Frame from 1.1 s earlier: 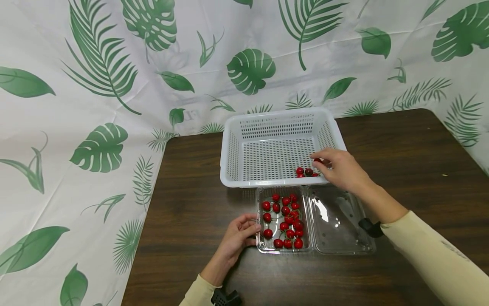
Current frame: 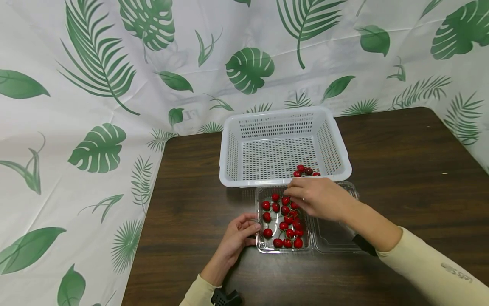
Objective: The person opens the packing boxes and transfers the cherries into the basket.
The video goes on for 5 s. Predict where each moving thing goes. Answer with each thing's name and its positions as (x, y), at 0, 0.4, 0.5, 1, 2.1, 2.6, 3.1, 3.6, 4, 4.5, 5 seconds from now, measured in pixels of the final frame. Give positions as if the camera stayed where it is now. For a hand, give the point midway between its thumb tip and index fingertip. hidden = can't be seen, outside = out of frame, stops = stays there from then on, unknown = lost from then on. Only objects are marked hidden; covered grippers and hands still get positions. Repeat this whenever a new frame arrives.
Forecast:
red cherry: (289, 219) hidden hidden hidden (288, 219) (294, 197) hidden hidden hidden hidden hidden
right hand: (291, 199) (292, 226) (293, 226) (298, 228) (287, 217) (295, 197) (302, 173) (306, 174) (307, 174) (300, 174) (282, 215)

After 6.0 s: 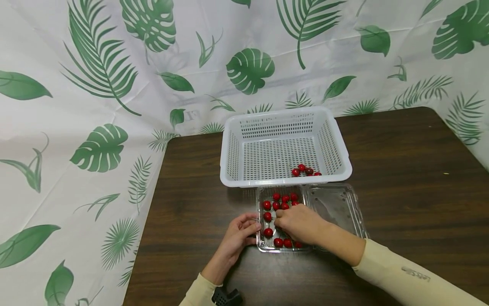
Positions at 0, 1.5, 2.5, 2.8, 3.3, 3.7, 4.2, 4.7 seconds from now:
right hand: (284, 228) (291, 193) (305, 175) (306, 174) (297, 183) (292, 214) (293, 220) (289, 223)

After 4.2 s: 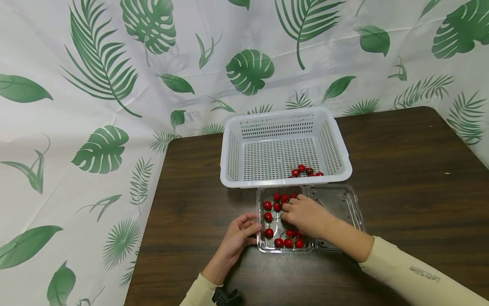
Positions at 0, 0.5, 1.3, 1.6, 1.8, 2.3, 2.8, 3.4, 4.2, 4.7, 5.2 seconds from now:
red cherry: hidden hidden (283, 215) (285, 207) (288, 200) (297, 182) (303, 176) (305, 173) hidden hidden (313, 174)
right hand: (293, 221) (289, 223) (285, 217) (287, 208) (290, 201) (299, 184) (303, 178) (305, 173) (307, 173) (296, 183) (287, 222)

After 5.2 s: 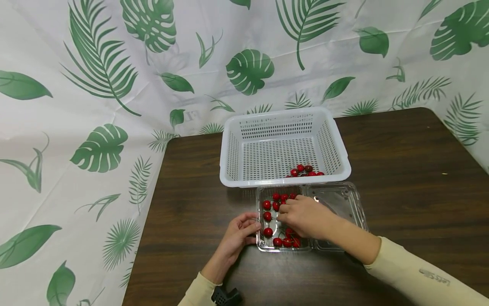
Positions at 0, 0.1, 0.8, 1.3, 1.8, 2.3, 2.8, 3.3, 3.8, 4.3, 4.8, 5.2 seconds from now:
right hand: (286, 222) (289, 225) (292, 226) (291, 226) (287, 224) (288, 212) (300, 186) (309, 174) stops

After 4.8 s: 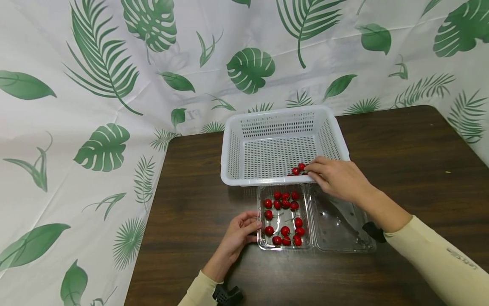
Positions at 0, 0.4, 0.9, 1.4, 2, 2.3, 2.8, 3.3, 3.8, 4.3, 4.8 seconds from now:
red cherry: (285, 230) (285, 230) (285, 230) hidden hidden hidden hidden hidden (294, 195) hidden hidden
right hand: (310, 174) (310, 175) (289, 196) (282, 235) (285, 235) (288, 235) (283, 226) (289, 215) (295, 195) (307, 174) (311, 168)

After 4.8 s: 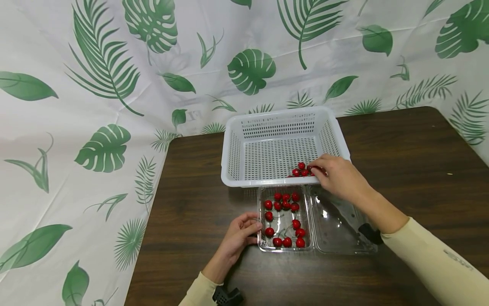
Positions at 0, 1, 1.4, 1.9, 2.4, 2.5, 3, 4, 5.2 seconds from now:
right hand: (312, 169) (309, 173) (289, 209) (293, 226) (295, 226) (296, 226) (295, 228) (298, 216) (316, 175)

